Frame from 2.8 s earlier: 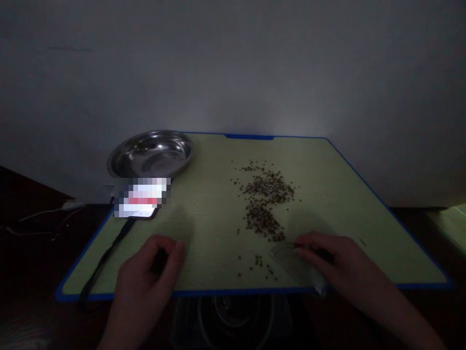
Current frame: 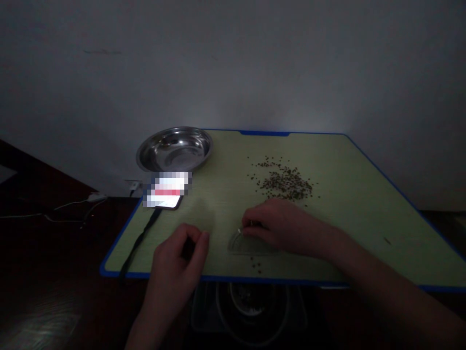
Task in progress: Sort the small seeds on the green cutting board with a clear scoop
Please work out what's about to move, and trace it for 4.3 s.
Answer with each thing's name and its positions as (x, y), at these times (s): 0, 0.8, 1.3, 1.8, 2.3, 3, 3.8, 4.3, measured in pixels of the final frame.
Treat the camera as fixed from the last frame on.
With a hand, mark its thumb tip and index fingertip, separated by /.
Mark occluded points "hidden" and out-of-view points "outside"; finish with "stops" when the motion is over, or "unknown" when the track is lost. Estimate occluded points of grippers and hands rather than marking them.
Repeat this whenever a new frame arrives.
clear semicircular plastic scoop: (249, 243) (251, 251) (267, 243) (285, 202) (312, 182) (305, 230) (312, 257) (304, 257)
pile of small seeds: (283, 185) (283, 185) (283, 185) (280, 185) (290, 175) stops
right hand: (245, 231)/(246, 235) (252, 236)/(253, 240) (265, 235)/(264, 241) (284, 191)/(286, 195) (311, 174)/(313, 181) (308, 214)/(307, 222) (315, 243)/(305, 246) (305, 240)/(296, 242)

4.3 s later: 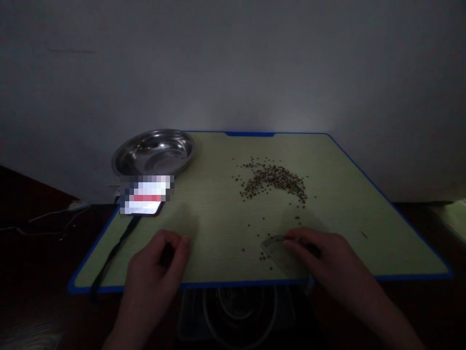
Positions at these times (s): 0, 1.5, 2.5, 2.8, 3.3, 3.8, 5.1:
clear semicircular plastic scoop: (287, 258) (286, 237) (246, 249) (244, 271) (297, 232) (315, 225) (266, 256)
right hand: (288, 241)/(280, 244) (288, 222)/(284, 221) (246, 235)/(242, 238) (242, 260)/(241, 265) (300, 223)/(295, 226) (316, 213)/(312, 216) (267, 243)/(261, 246)

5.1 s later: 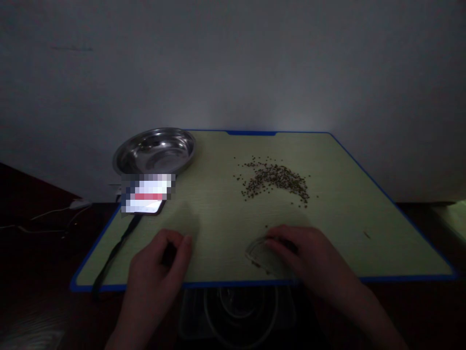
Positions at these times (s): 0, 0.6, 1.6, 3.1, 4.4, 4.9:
clear semicircular plastic scoop: (267, 256) (303, 245) (282, 229) (230, 266) (301, 184) (261, 145)
right hand: (268, 242)/(262, 245) (305, 229)/(300, 232) (281, 215)/(276, 216) (227, 255)/(229, 261) (300, 176)/(304, 178) (261, 147)/(263, 141)

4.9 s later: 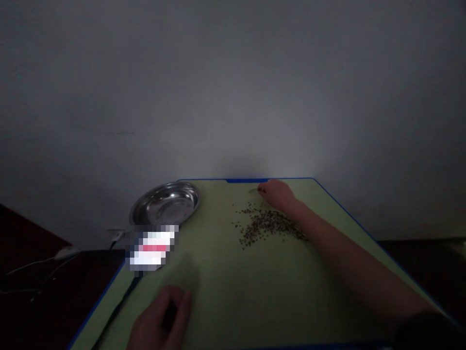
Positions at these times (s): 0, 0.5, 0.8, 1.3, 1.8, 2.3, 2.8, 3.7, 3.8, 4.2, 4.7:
clear semicircular plastic scoop: (258, 193) (248, 220) (262, 205) (264, 214) (237, 218) (270, 231) (241, 233) (311, 247) (304, 254) (284, 276) (290, 285)
pile of small seeds: (270, 224) (254, 232) (272, 227) (265, 228) (263, 233) (271, 238) (274, 237) (279, 231) stops
right hand: (259, 194)/(260, 189) (257, 220)/(246, 222) (268, 205)/(259, 204) (268, 214)/(259, 215) (245, 214)/(235, 216) (277, 223)/(265, 228) (249, 229)/(243, 234) (302, 240)/(293, 234) (298, 245)/(288, 238) (288, 269)/(276, 259) (291, 274)/(280, 264)

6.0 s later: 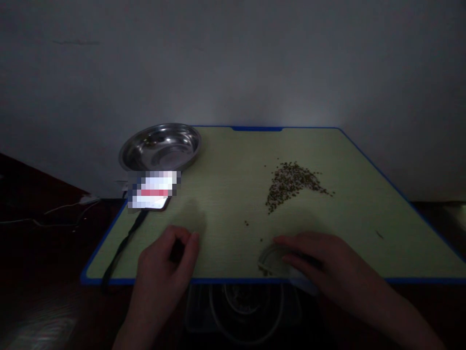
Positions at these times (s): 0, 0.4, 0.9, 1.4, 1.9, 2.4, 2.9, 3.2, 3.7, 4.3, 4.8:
clear semicircular plastic scoop: (283, 264) (276, 269) (291, 251) (274, 228) (250, 222) (250, 263) (274, 252) (281, 229) (278, 184) (302, 173) (269, 130)
pile of small seeds: (293, 181) (293, 181) (293, 181) (293, 181) (293, 181) (293, 181) (293, 181) (293, 181) (288, 176) (298, 174) (296, 169)
right hand: (287, 256)/(271, 244) (282, 266)/(265, 254) (295, 239)/(281, 229) (276, 217)/(267, 209) (253, 215)/(245, 211) (253, 256)/(244, 256) (276, 241)/(265, 239) (285, 223)/(273, 219) (280, 181)/(278, 181) (302, 162)/(299, 163) (267, 130)/(269, 125)

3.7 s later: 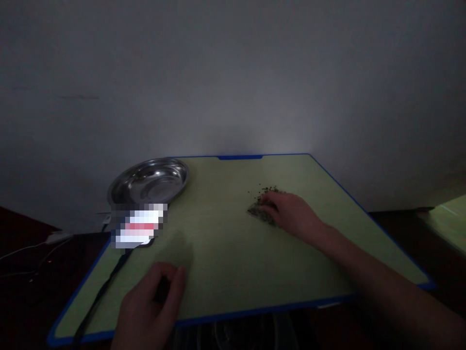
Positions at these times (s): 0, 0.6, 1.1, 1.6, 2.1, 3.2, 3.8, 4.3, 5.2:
clear semicircular plastic scoop: (262, 210) (282, 198) (252, 160) (220, 188) (234, 228) (251, 213) (236, 260) (241, 298) (270, 217)
right hand: (263, 207)/(262, 206) (281, 188)/(279, 189) (249, 160)/(251, 155) (224, 191)/(222, 192) (244, 226)/(238, 233) (254, 207)/(244, 205) (235, 251)/(224, 248) (239, 292)/(228, 295) (270, 213)/(270, 215)

